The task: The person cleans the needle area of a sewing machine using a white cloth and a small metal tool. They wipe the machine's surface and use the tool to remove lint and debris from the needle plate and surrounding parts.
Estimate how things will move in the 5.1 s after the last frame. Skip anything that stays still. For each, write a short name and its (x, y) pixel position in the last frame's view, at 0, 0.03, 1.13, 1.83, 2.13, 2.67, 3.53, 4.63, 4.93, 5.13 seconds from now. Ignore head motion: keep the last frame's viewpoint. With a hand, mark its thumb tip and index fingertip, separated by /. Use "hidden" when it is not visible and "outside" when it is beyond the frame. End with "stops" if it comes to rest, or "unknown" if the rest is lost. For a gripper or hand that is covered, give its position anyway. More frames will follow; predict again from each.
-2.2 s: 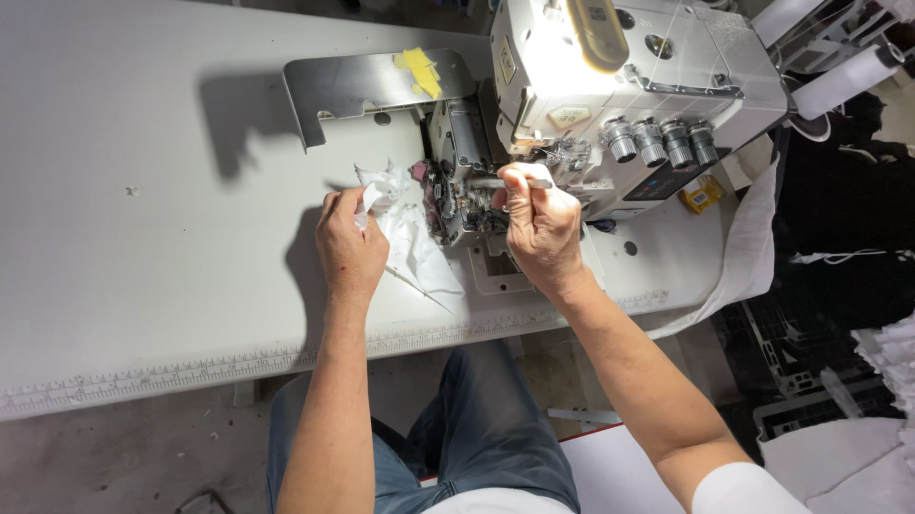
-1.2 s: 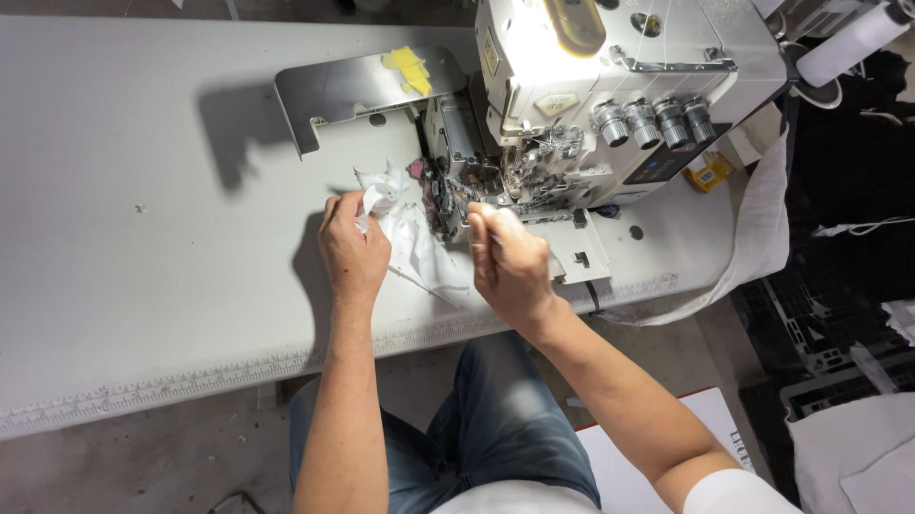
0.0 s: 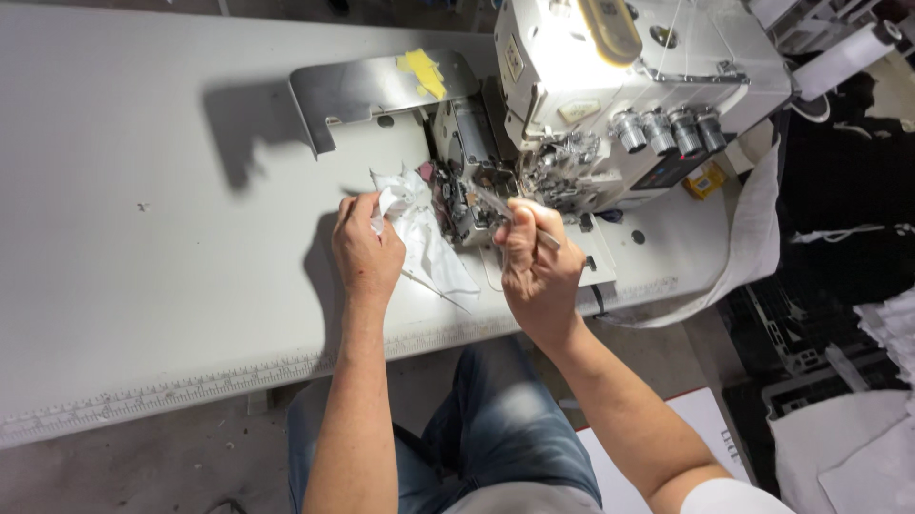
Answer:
white cleaning cloth: (415, 233) (415, 230) (407, 248) (467, 227) (464, 262) (466, 218) (444, 256) (582, 233) (577, 240) (573, 236)
metal tweezers: (509, 213) (506, 206) (463, 245) (511, 281) (512, 278) (587, 308) (619, 268) (629, 242) (615, 247) (624, 257)
left hand: (375, 218)/(385, 203) (375, 217)/(385, 202) (379, 246)/(382, 228) (458, 223)/(477, 202) (440, 258)/(460, 247) (451, 228)/(472, 228) (453, 278)/(437, 250) (564, 248)/(577, 233) (551, 252)/(563, 237) (550, 244)/(559, 236)
right hand: (523, 217)/(506, 210) (515, 213)/(500, 207) (469, 260)/(460, 245) (528, 281)/(509, 276) (529, 278)/(510, 275) (598, 307)/(576, 294) (624, 269)/(614, 256) (618, 249)/(615, 242) (630, 269)/(620, 271) (645, 282)/(636, 282)

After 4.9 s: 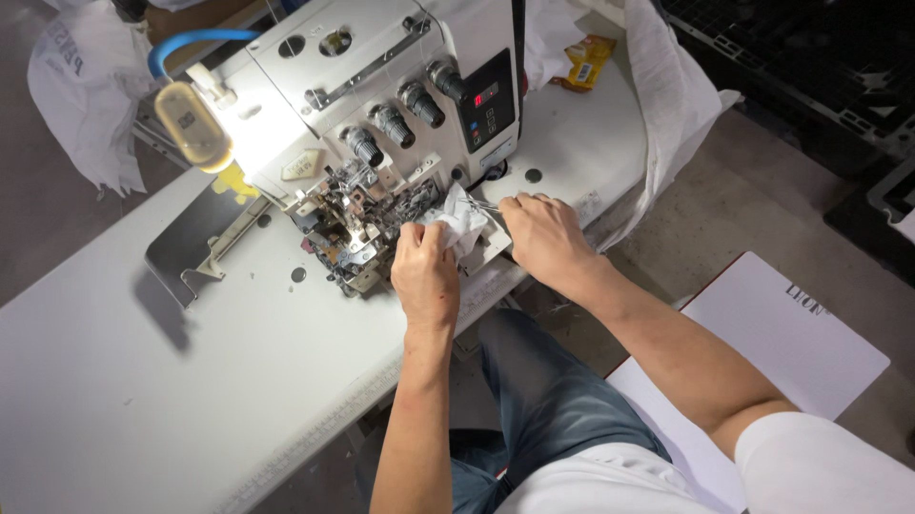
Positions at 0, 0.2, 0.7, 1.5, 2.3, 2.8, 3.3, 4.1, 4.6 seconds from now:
white cleaning cloth: (459, 224) (452, 223) (441, 219) (419, 291) (403, 248) (401, 278) (401, 277) (400, 283) (398, 284)
metal tweezers: (492, 211) (495, 221) (453, 203) (393, 257) (438, 217) (395, 234) (426, 244) (412, 229) (405, 249)
left hand: (443, 248)/(441, 231) (437, 242)/(436, 233) (435, 247)/(435, 236) (399, 288)/(400, 294) (410, 296)/(409, 293) (411, 290)/(403, 286) (399, 303)/(403, 300) (411, 297)/(402, 284) (406, 300)/(408, 296)
right hand: (517, 223)/(512, 228) (527, 232)/(522, 236) (472, 210)/(474, 219) (415, 265)/(409, 263) (448, 232)/(442, 242) (404, 238)/(409, 245) (451, 253)/(447, 254) (431, 252)/(426, 256) (427, 260)/(424, 261)

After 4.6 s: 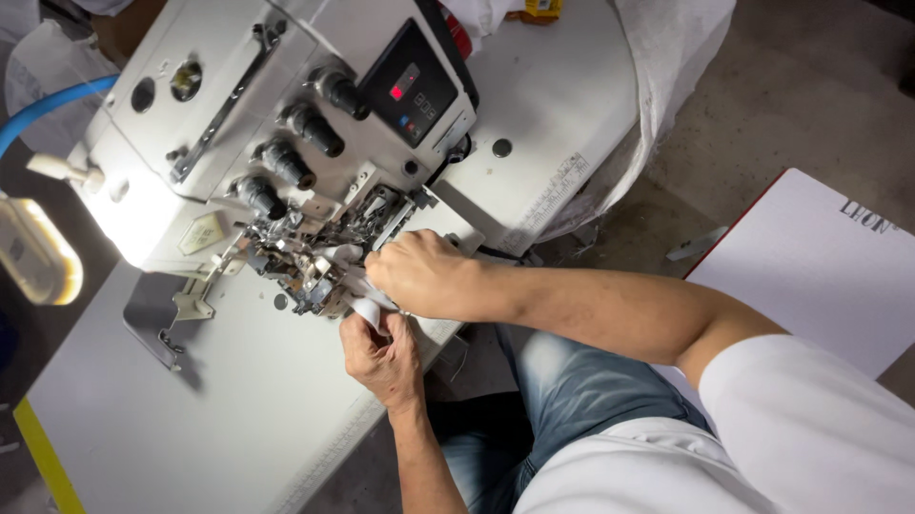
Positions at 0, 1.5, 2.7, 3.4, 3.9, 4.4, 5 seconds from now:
white cleaning cloth: (366, 300) (329, 343) (315, 358) (316, 354) (320, 349) (306, 360) (300, 356)
metal tweezers: (362, 264) (411, 204) (368, 229) (384, 237) (376, 230) (370, 259) (362, 283)
left hand: (379, 314)/(378, 311) (345, 346)/(328, 348) (326, 360)/(306, 352) (326, 366)/(307, 354) (328, 357)/(311, 353) (329, 360)/(307, 357) (322, 359)/(301, 358)
right hand: (387, 272)/(386, 271) (433, 253)/(425, 259) (393, 246)/(382, 257) (392, 248)/(405, 251) (370, 253)/(382, 253) (377, 259)/(397, 260) (367, 280)/(374, 277)

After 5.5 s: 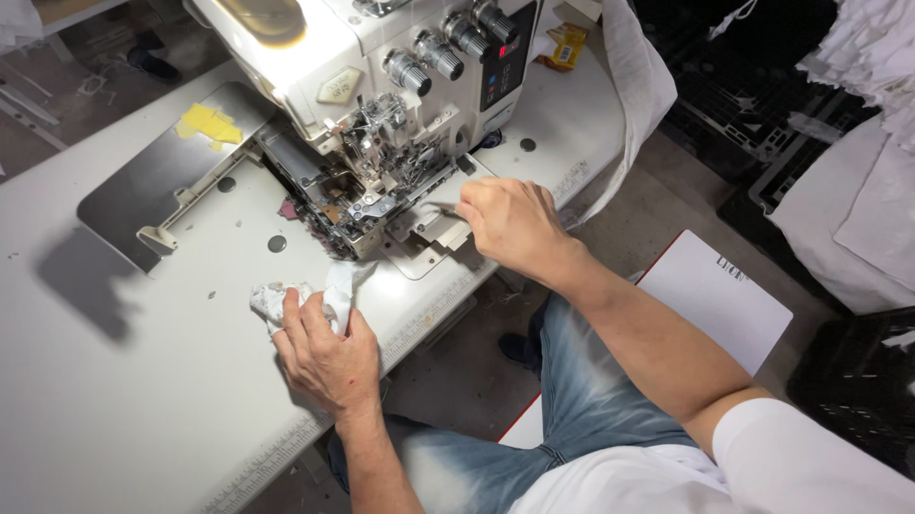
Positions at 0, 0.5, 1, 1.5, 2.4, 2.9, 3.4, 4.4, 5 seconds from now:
white cleaning cloth: (322, 300) (327, 295) (330, 294) (324, 302) (377, 285) (372, 268) (363, 271) (372, 268) (446, 204)
metal tweezers: (449, 207) (457, 172) (426, 211) (433, 192) (458, 220) hidden hidden hidden (543, 198)
red sewing machine handwheel: hidden hidden hidden hidden hidden (548, 57) (544, 48) (548, 40) (568, 36)
left hand: (338, 311)/(322, 299) (335, 314)/(324, 293) (339, 307)/(322, 292) (341, 310)/(320, 302) (402, 279)/(375, 281) (390, 290)/(373, 280) (388, 292)/(371, 277) (398, 296)/(377, 276) (456, 212)/(427, 215)
right hand: (459, 209)/(457, 214) (465, 188)/(456, 203) (432, 202)/(448, 211) (439, 200)/(443, 213) (480, 212)/(470, 222) (538, 15)/(531, 81) (511, 14)/(532, 39) (515, 24)/(523, 40) (575, 207)/(539, 184)

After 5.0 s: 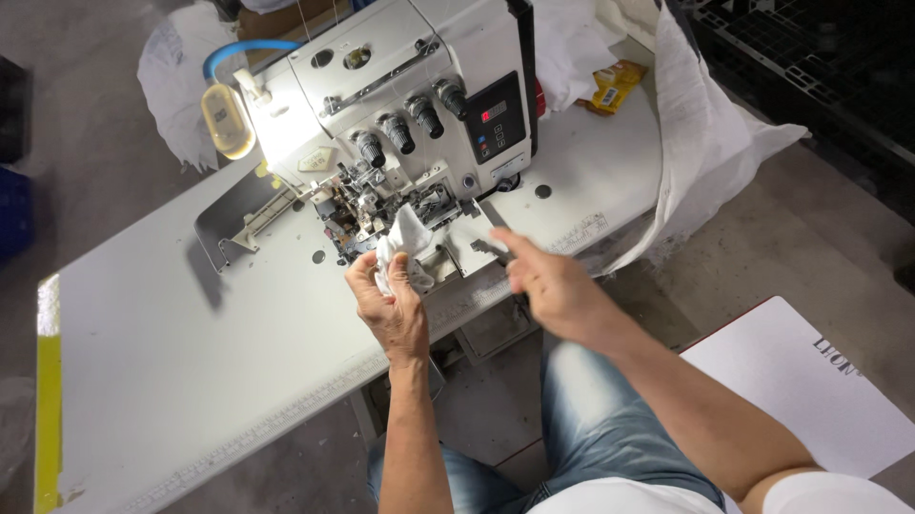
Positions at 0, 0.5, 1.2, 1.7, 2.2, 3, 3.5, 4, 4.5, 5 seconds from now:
white cleaning cloth: (403, 246) (392, 259) (393, 273) (396, 273) (405, 286) (394, 281) (391, 247) (396, 253) (399, 259) (416, 268)
metal tweezers: (493, 250) (435, 259) (422, 276) (454, 260) (437, 283) (440, 287) (413, 233) (390, 214) (406, 225) (424, 236)
left hand: (406, 254)/(388, 253) (398, 254)/(384, 251) (398, 258)/(381, 258) (409, 261)/(387, 254) (395, 265)/(390, 258) (411, 260)/(400, 260) (428, 258)/(378, 238) (409, 263)/(394, 240) (410, 267)/(405, 245) (429, 313)/(431, 294)
right hand: (520, 263)/(495, 236) (456, 272)/(433, 256) (437, 285)/(439, 295) (445, 276)/(447, 291) (445, 293)/(451, 300) (444, 297)/(443, 290) (420, 246)/(423, 254) (407, 235)/(396, 229) (392, 243)/(398, 228) (437, 261)/(439, 261)

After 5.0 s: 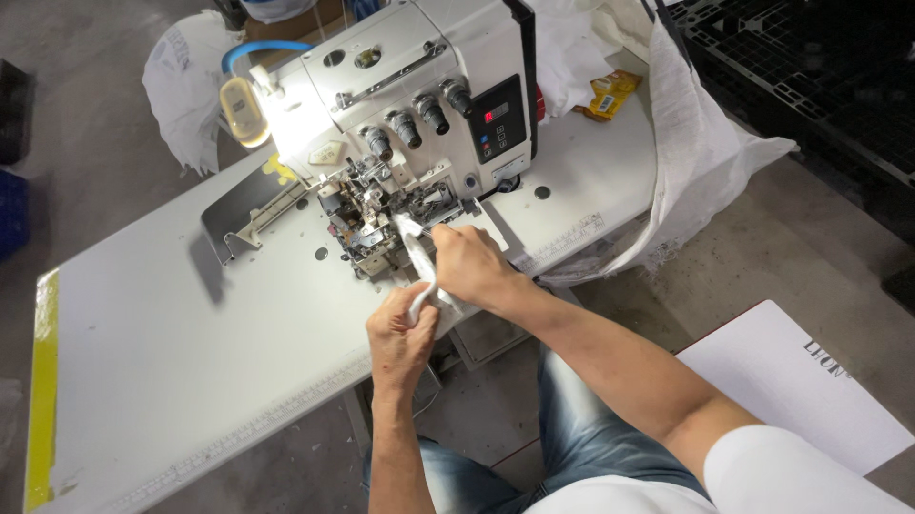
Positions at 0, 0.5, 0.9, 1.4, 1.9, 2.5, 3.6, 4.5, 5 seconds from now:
white cleaning cloth: (419, 261) (413, 256) (419, 248) (406, 246) (413, 243) (387, 225) (380, 215) (369, 222) (406, 213)
metal tweezers: (426, 231) (424, 232) (437, 218) (408, 212) hidden hidden hidden hidden hidden
left hand: (431, 305)/(433, 287) (420, 296)/(422, 281) (420, 283)/(424, 271) (414, 275)/(407, 254) (424, 288)/(429, 276) (425, 272)/(427, 263) (394, 234)/(397, 216) (379, 235)/(373, 226) (423, 255)/(425, 252)
right hand: (439, 255)/(440, 255) (436, 251)/(437, 256) (446, 239)/(446, 238) (413, 223)/(416, 227) (438, 246)/(442, 250) (396, 259)/(431, 224) (388, 214)/(412, 211) (394, 211)/(404, 212) (402, 211)/(421, 204)

